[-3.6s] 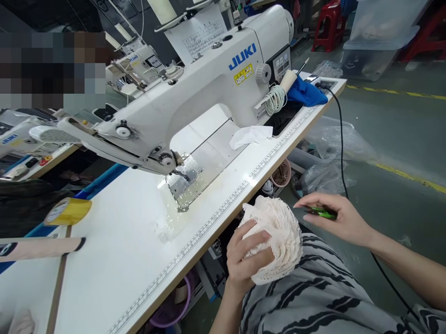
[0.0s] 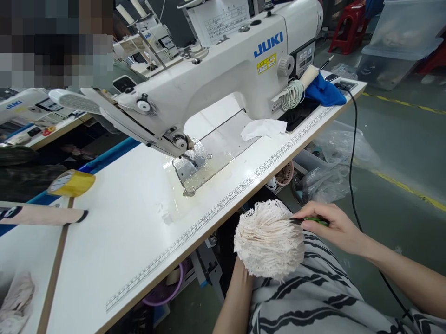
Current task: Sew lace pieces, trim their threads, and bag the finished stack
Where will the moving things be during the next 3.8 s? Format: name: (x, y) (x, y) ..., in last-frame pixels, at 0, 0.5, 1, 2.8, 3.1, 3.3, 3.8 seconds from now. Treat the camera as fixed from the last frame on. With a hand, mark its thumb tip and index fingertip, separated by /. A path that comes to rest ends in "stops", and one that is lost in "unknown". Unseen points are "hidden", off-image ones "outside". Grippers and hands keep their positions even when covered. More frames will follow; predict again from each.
stack of cream lace pieces: hidden (277, 232) (274, 226) (284, 214) (292, 209) (296, 206) (297, 206)
green thread snips: (312, 221) (314, 205) (306, 219) (244, 153) stops
right hand: (303, 223)/(292, 221) (314, 211)/(305, 205) (306, 226)/(288, 213) (313, 179)/(305, 182) (305, 182)/(289, 187) (299, 207)/(298, 185) (304, 202)/(299, 187)

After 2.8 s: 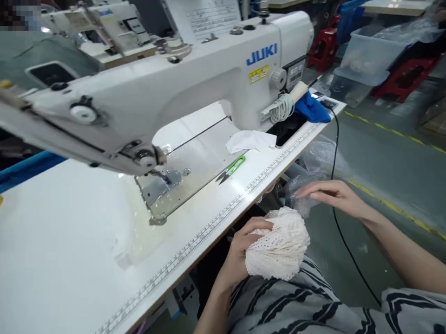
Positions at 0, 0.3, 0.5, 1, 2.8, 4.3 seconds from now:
stack of cream lace pieces: (280, 245) (285, 230) (286, 225) (287, 223) (270, 220) (273, 216)
right hand: (308, 202)/(299, 205) (297, 201)/(280, 205) (291, 228)/(287, 200) (294, 220)/(288, 202) (284, 237)/(276, 230) (285, 228)/(282, 229)

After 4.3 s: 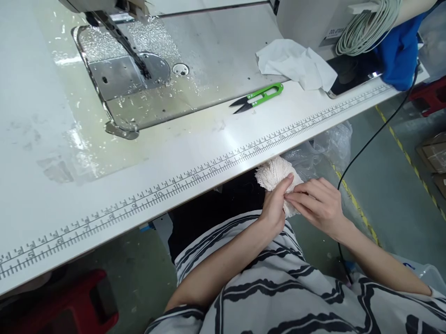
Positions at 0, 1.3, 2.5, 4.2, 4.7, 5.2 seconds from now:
stack of cream lace pieces: (282, 181) (274, 209) (266, 210) hidden hidden (301, 206)
pale elastic band: hidden hidden (377, 11) hidden hidden (265, 232)
left hand: (295, 174)/(295, 181) (278, 193)/(275, 191) (268, 211)/(260, 192) unknown
right hand: (291, 197)/(289, 197) (360, 33)/(362, 44) outside unknown

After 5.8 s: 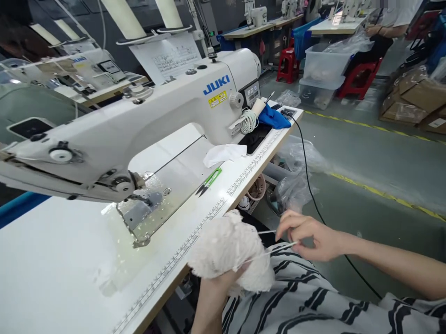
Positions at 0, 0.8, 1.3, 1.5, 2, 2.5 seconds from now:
stack of cream lace pieces: (230, 250) (269, 266) (257, 243) (257, 244) (263, 250) (260, 242)
pale elastic band: (273, 245) (260, 251) (252, 254) (252, 251) (251, 247) (244, 243)
right hand: (291, 247)/(308, 252) (269, 241)/(268, 250) (266, 280)/(250, 259) (253, 258)/(243, 261) (256, 262)/(241, 240) (262, 234)/(254, 229)

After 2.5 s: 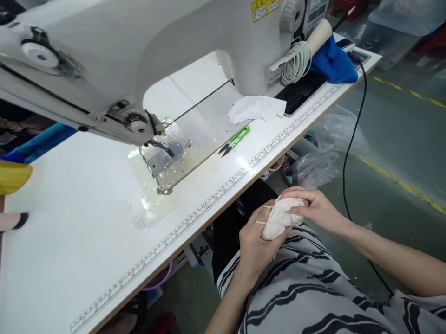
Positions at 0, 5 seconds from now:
clear plastic bag: (317, 170) (385, 162)
right hand: (287, 209)/(279, 202) (426, 162)/(424, 155)

